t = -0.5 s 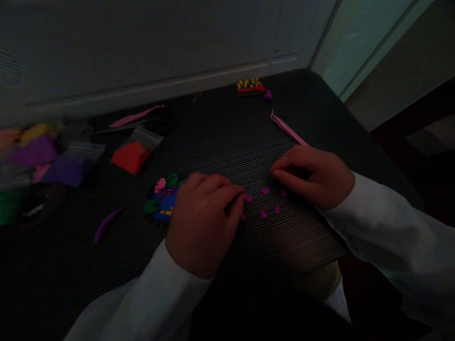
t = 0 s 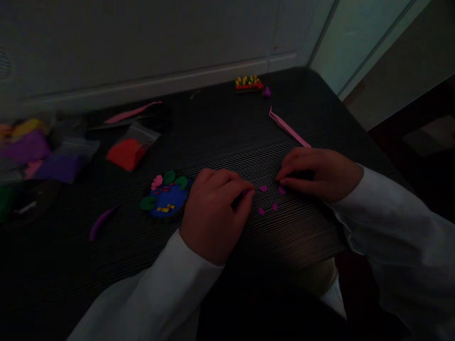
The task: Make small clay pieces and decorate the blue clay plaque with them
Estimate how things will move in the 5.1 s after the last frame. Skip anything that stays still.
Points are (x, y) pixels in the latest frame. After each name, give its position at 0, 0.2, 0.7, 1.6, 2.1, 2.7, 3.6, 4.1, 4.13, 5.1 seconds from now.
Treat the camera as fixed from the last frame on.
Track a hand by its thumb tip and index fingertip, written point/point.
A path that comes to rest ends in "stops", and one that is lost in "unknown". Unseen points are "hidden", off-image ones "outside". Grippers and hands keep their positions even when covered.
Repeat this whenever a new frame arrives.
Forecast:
small purple clay flower bud: (253, 191) (255, 192) (258, 194) (259, 193) (259, 193) (260, 193) (272, 198) (269, 201) (269, 201) (266, 197)
purple clay petal: (282, 190) (282, 190) (282, 190) (282, 190) (282, 190) (282, 190) (273, 195) hidden hidden hidden
left hand: (255, 195)/(256, 189) (255, 195)/(257, 190) (258, 199)/(260, 193) (257, 196)/(260, 191) (258, 196)/(262, 193) (258, 195)/(263, 193) (275, 207)/(273, 192) (267, 203)/(271, 200) (267, 203)/(271, 200) (263, 199)/(269, 195)
right hand: (285, 184)/(277, 183) (285, 189)/(276, 187) (287, 188)/(280, 187) (288, 187)/(282, 185) (285, 185)/(283, 185) (285, 188)/(284, 186) (282, 193)/(280, 192) (284, 202)/(276, 191) (284, 204)/(276, 192) (282, 198)/(275, 194)

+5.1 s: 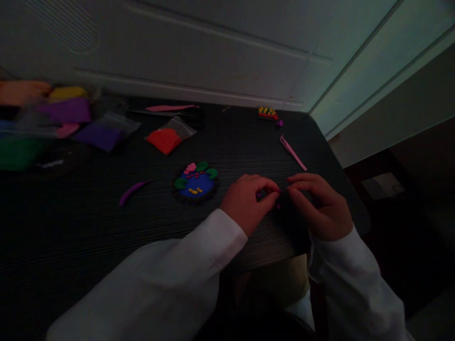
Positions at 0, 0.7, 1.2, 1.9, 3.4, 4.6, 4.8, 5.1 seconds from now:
small purple clay flower bud: (279, 193) (278, 194) (280, 193) (283, 192) (266, 171) (262, 183) (263, 183) (258, 179)
left hand: (277, 194)/(281, 193) (277, 195)/(280, 194) (277, 195)/(280, 195) (281, 198)/(283, 192) (264, 175)/(265, 173) (257, 185)/(257, 187) (258, 186)/(258, 186) (256, 179)/(255, 179)
right hand: (292, 195)/(288, 191) (290, 197)/(286, 190) (288, 197)/(285, 190) (291, 194)/(289, 192) (276, 182)/(276, 184) (267, 189)/(265, 185) (267, 190)/(265, 186) (266, 192)/(266, 174)

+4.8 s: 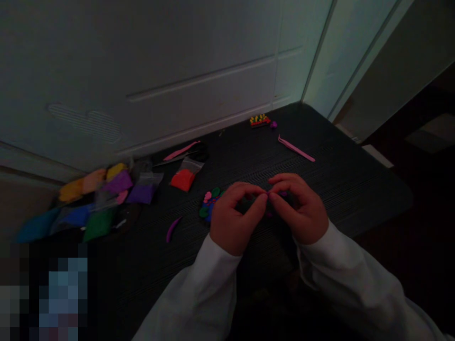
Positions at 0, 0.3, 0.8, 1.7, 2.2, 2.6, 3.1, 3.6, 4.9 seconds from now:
purple clay petal: hidden hidden hidden hidden (295, 206) (295, 206) (295, 205) (278, 192) (276, 193)
left hand: (263, 198)/(265, 197) (260, 192)/(259, 192) (261, 193)/(259, 195) (261, 191)/(262, 193) (260, 188)/(262, 190) (263, 190)/(265, 188) (269, 196)/(271, 193) (275, 200)/(276, 197) (272, 199)/(274, 196)
right hand: (273, 198)/(270, 195) (272, 200)/(267, 185) (268, 200)/(266, 188) (269, 200)/(265, 190) (309, 186)/(305, 178) (300, 205)/(292, 200) (299, 205)/(296, 204) (283, 193)/(283, 192) (284, 195)/(278, 187)

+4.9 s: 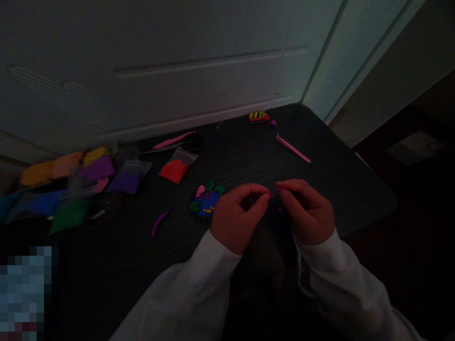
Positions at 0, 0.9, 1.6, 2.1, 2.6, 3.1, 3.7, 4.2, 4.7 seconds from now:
small purple clay flower bud: (270, 193) (271, 192) (272, 192) (269, 192) (276, 191) (300, 177) (303, 181) (301, 182) (282, 193)
purple clay petal: (280, 208) (280, 208) (280, 208) (280, 208) (280, 208) (280, 208) (280, 208) (279, 206) (279, 195)
left hand: (270, 197)/(271, 194) (269, 197)/(271, 195) (270, 197)/(271, 196) (266, 196)/(269, 195) (267, 193)/(270, 192) (269, 199)/(271, 195) (277, 201)/(277, 198) (280, 208)/(280, 207) (276, 199)/(276, 195)
right hand: (282, 194)/(276, 185) (277, 194)/(275, 190) (276, 195)/(272, 191) (273, 197)/(269, 191) (278, 194)/(275, 190) (301, 182)/(300, 177) (303, 185)/(305, 181) (301, 187)/(302, 184) (284, 197)/(286, 194)

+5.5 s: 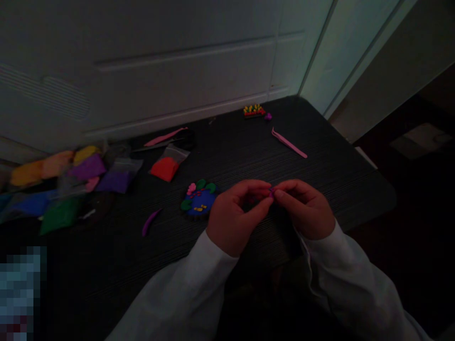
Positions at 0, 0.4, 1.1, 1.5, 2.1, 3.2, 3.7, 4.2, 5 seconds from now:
left hand: (273, 200)/(271, 188) (265, 195)/(268, 187) (268, 195)/(265, 190) (270, 197)/(270, 190) (267, 196)/(266, 189) (264, 193)/(264, 188) (268, 193)/(267, 188) stops

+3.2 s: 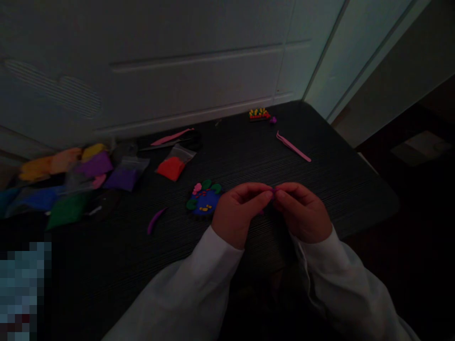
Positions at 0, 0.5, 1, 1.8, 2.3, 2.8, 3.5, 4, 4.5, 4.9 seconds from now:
small purple clay flower bud: (274, 190) (276, 192) (277, 192) (277, 192) (257, 180) (257, 181) (258, 181) (265, 188) stops
purple clay petal: hidden hidden hidden hidden (260, 212) (259, 214) (269, 202) (272, 197) (271, 194) (272, 192)
left hand: (271, 195)/(270, 190) (274, 195)/(274, 190) (275, 196)/(273, 191) (277, 196)/(275, 190) (256, 184)/(254, 180) (256, 184)/(254, 181) (256, 184)/(255, 182) (265, 190)/(263, 187) stops
right hand: (277, 194)/(279, 189) (279, 193)/(280, 188) (279, 193)/(280, 190) (280, 193)/(281, 189) (288, 193)/(285, 189) (263, 215)/(260, 207) (275, 208)/(273, 204) (284, 210)/(279, 203) (279, 202)/(279, 192) (282, 199)/(279, 196)

